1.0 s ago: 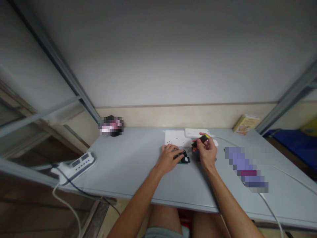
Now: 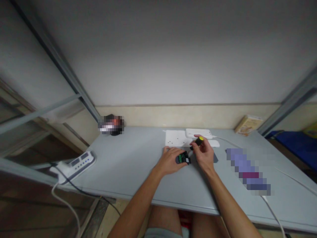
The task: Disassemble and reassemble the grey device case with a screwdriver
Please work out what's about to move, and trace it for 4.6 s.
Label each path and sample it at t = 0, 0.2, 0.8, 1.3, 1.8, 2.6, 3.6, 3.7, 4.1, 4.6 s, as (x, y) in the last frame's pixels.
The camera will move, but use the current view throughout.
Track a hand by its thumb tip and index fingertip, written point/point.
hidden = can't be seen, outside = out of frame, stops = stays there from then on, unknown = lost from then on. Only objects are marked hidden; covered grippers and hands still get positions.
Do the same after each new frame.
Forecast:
left hand: (187, 164)/(186, 153) (187, 165)/(186, 153) (187, 165)/(185, 154) (185, 159)/(184, 153) (182, 153)/(182, 156) (184, 156)/(180, 156) (187, 165)/(185, 152) stops
right hand: (192, 143)/(194, 137) (189, 141)/(189, 137) (189, 141)/(192, 138) (195, 137)/(197, 134) (196, 136)/(198, 134) (191, 138)/(193, 130) (192, 138)/(194, 130) (191, 139)/(193, 131) (190, 139)/(192, 131) (188, 140)/(190, 134)

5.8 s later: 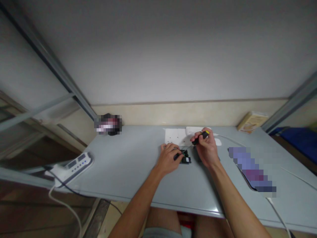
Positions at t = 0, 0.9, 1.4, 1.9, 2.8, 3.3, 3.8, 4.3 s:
black and yellow screwdriver: (197, 141) (199, 140) (200, 140) (201, 141) (202, 148) (199, 148) (202, 146) (203, 146)
left hand: (183, 155)/(182, 155) (182, 152)/(183, 154) (181, 152)/(182, 153) (182, 152)/(183, 153) (185, 157)/(184, 151) (187, 164)/(186, 148) (184, 158)/(184, 151) (180, 153)/(181, 153)
right hand: (199, 135)/(203, 132) (203, 134)/(207, 130) (205, 134)/(208, 131) (205, 135)/(209, 132) (211, 143)/(209, 138) (203, 145)/(204, 139) (211, 142)/(208, 138) (213, 142)/(211, 138)

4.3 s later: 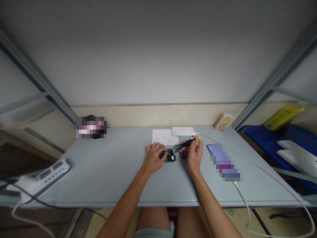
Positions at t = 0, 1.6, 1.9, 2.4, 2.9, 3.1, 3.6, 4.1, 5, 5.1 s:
black and yellow screwdriver: (186, 144) hidden (174, 140) (180, 142) (179, 142) (174, 141) (177, 139) stops
left hand: (166, 152)/(167, 152) (170, 161)/(171, 150) stops

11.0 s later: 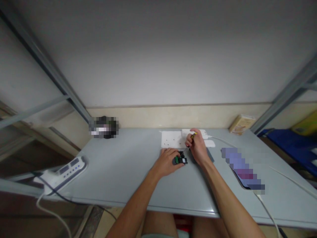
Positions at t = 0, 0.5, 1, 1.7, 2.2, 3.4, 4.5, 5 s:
right hand: (194, 132)/(192, 134) (192, 134)/(186, 137) (193, 133)/(190, 134) (197, 131)/(194, 135) (196, 131)/(191, 135) (192, 135)/(194, 137) (194, 132)/(191, 133) (189, 133)/(192, 135)

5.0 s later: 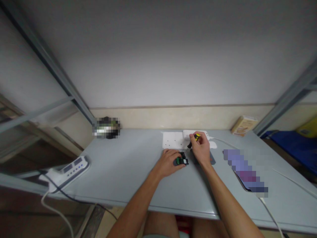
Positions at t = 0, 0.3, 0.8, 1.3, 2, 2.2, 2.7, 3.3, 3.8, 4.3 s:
black and yellow screwdriver: (191, 144) (196, 143) (203, 141) (198, 140) (195, 139) (195, 138) (192, 140) (188, 140) (185, 142) (184, 143)
left hand: (185, 166)/(183, 160) (185, 166)/(183, 159) (185, 167)/(184, 160) (186, 167)/(185, 160) (184, 163)/(184, 156) (175, 151)/(177, 148) (172, 149)/(174, 147) (173, 149)/(174, 150) (164, 144)/(168, 148) (166, 146)/(168, 153)
right hand: (190, 134)/(193, 136) (200, 131)/(199, 135) (211, 131)/(207, 136) (205, 132)/(204, 133) (201, 133)/(200, 134) (202, 133)/(201, 133) (199, 131)/(196, 134) (194, 133)/(192, 130) (190, 134)/(187, 135) (189, 135)/(186, 136)

